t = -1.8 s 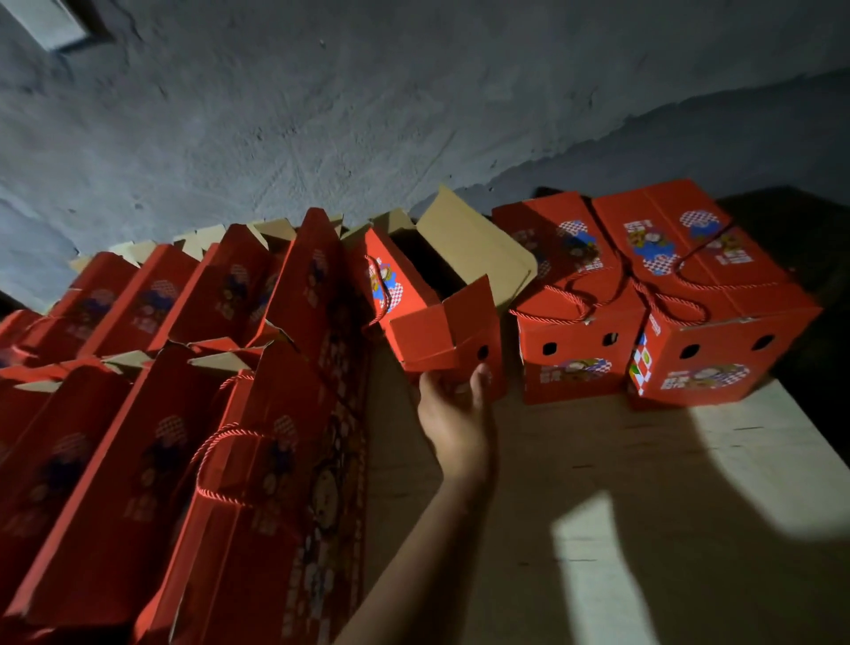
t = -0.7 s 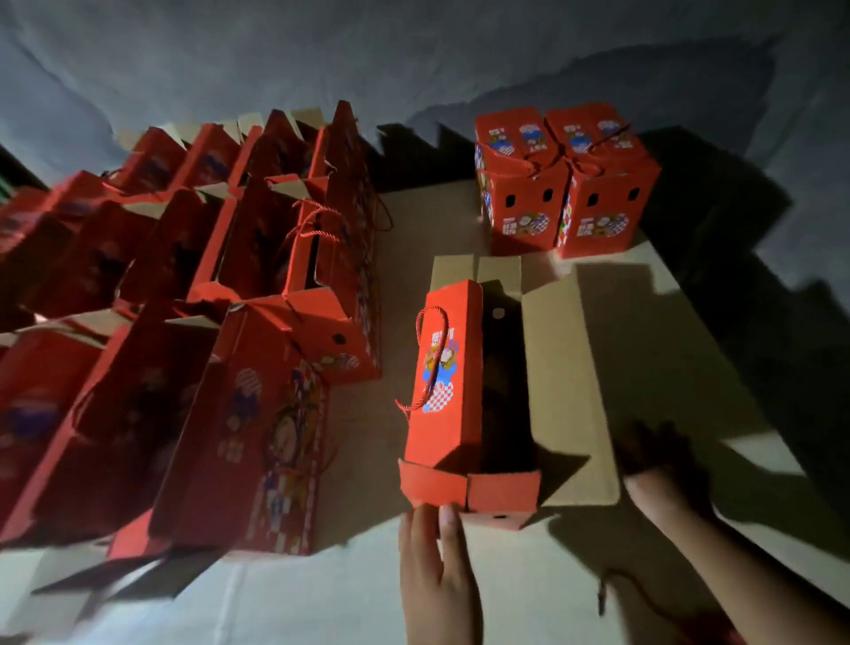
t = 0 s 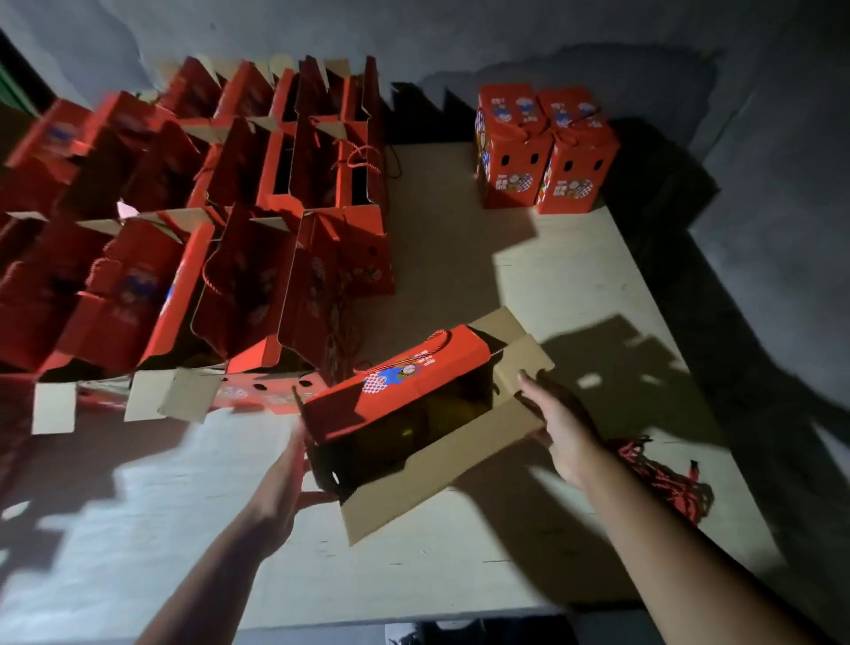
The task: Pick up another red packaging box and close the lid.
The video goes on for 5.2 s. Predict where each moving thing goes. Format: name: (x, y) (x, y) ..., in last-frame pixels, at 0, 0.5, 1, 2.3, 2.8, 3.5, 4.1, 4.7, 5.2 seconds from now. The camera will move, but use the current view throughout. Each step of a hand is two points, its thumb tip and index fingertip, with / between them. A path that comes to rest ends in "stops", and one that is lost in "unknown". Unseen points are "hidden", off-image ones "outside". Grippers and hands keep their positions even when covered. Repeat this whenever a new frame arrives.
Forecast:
red cardboard gift box with rope handles: (414, 419) (452, 508) (451, 513) (438, 503) (436, 498) (434, 493) (437, 492) (438, 489) (437, 499)
left hand: (304, 413)/(338, 417) (368, 501)/(364, 447) (374, 453)/(372, 422) (371, 479)/(350, 402) (352, 519)/(355, 445) (351, 489)/(369, 460) (367, 567)/(378, 477) (357, 490)/(367, 476) (370, 503)/(354, 434)
right hand: (517, 371)/(514, 377) (564, 496)/(585, 497) (561, 507)/(571, 496) (527, 510)/(532, 455) (574, 537)/(527, 479) (524, 491)/(529, 476) (489, 557)/(507, 473) (516, 494)/(523, 462) (496, 507)/(523, 448)

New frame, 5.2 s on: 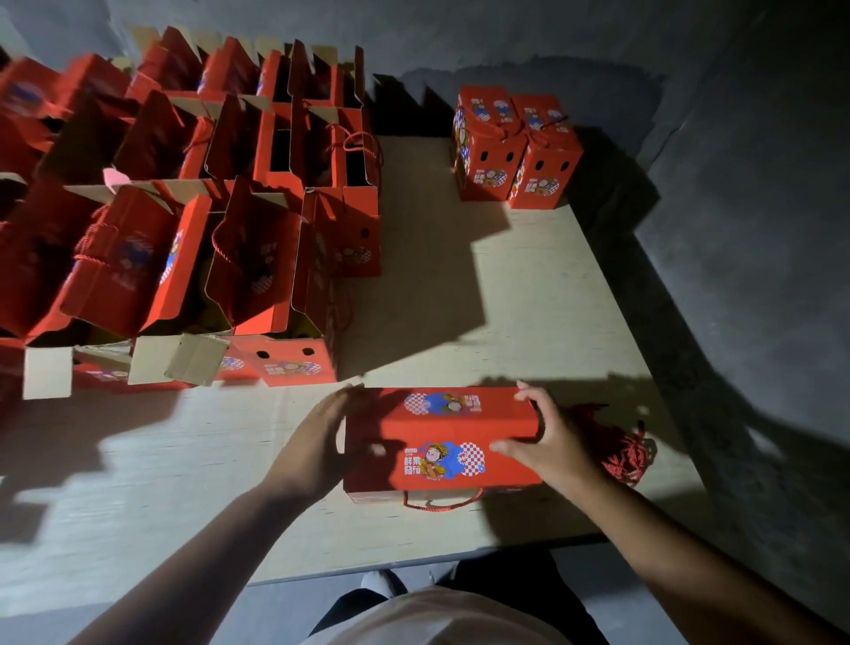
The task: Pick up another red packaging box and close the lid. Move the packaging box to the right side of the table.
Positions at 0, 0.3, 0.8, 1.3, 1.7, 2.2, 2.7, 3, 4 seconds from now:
red cardboard gift box with rope handles: (442, 443) (440, 441) (440, 442) (441, 438) (444, 439) (447, 447) (450, 392) (474, 357) (568, 222)
left hand: (385, 447)/(367, 389) (390, 430)/(380, 386) (411, 433)/(405, 384) (377, 484)/(342, 428) (382, 519)/(364, 451) (383, 509)/(368, 462) (385, 432)/(366, 397) (458, 408)/(420, 351) (572, 241)/(562, 185)
right hand: (492, 449)/(513, 401) (491, 431)/(500, 401) (475, 453)/(488, 392) (454, 488)/(465, 419) (443, 377)/(459, 369) (456, 408)/(441, 349) (459, 313)/(445, 265) (505, 240)/(496, 206) (596, 106)/(590, 91)

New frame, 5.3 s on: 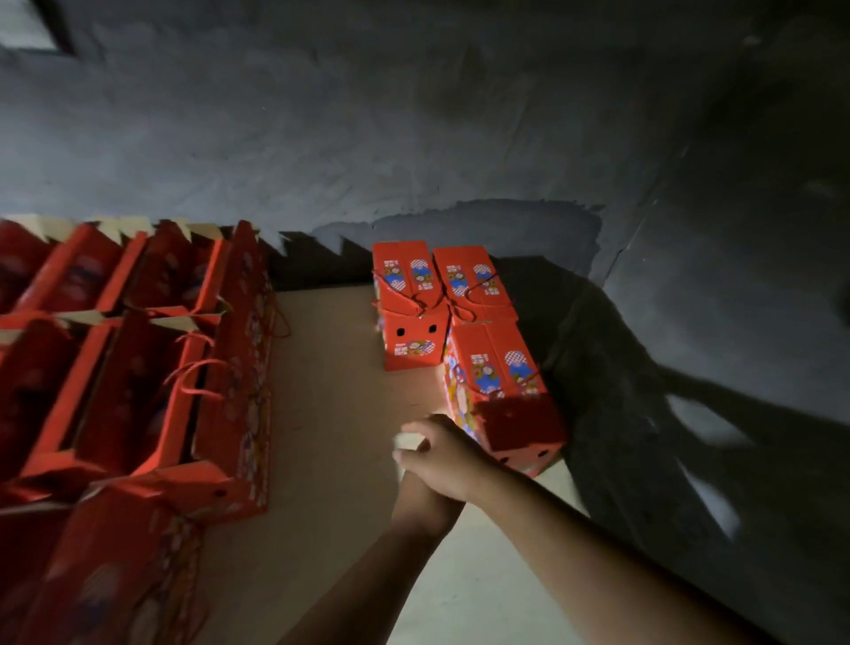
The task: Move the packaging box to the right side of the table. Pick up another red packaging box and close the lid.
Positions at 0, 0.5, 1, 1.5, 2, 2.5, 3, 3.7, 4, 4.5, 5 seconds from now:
red cardboard gift box with rope handles: (106, 572) (106, 572) (96, 594) (147, 623) outside outside outside outside outside outside outside
right hand: (393, 453)/(400, 428) outside/(152, 574) outside outside outside outside outside outside outside outside outside

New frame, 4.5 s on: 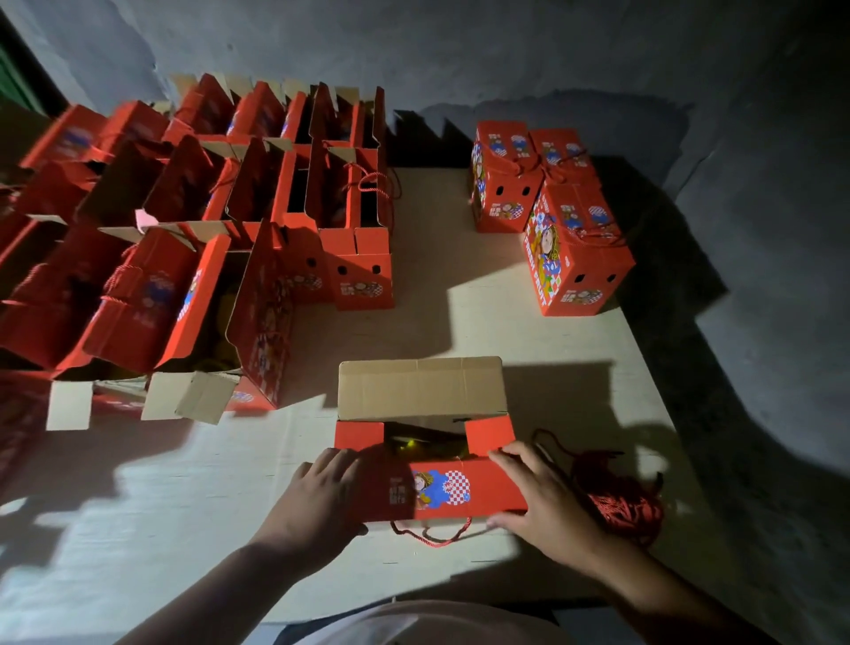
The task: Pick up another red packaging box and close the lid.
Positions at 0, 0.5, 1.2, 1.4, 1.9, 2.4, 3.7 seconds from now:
left hand: (366, 539)/(371, 458) (367, 506)/(368, 453) (362, 466)/(351, 408) (349, 476)/(348, 423) (398, 463)/(405, 405) (405, 458)/(402, 412) (445, 462)/(426, 394)
right hand: (483, 523)/(490, 450) (487, 514)/(490, 453) (487, 452)/(502, 392) (483, 479)/(495, 429) (475, 453)/(469, 412) (465, 493)/(473, 420) (439, 437)/(417, 378)

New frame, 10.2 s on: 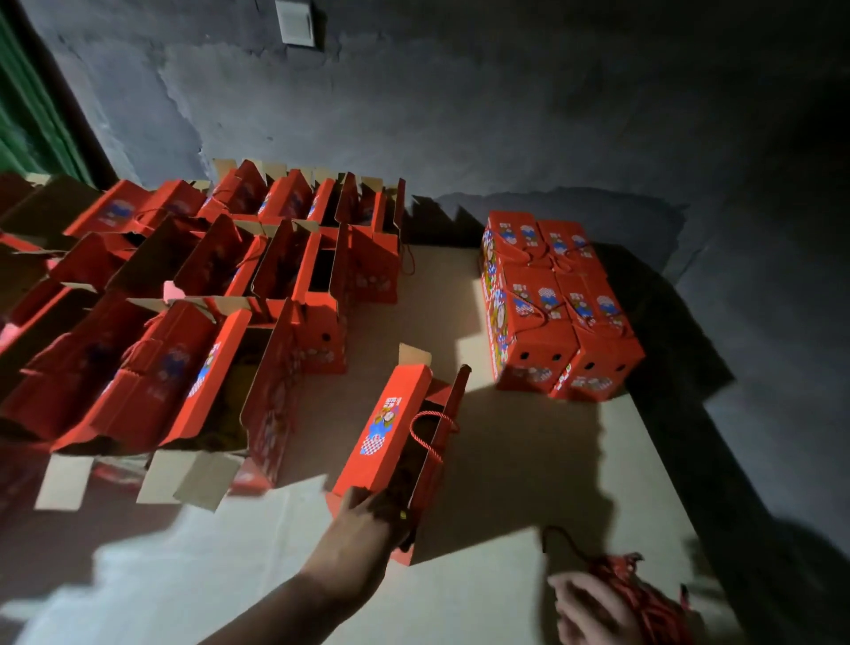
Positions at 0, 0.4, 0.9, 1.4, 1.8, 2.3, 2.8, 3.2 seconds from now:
red cardboard gift box with rope handles: hidden (381, 564) (382, 590) (409, 595) (409, 590) stops

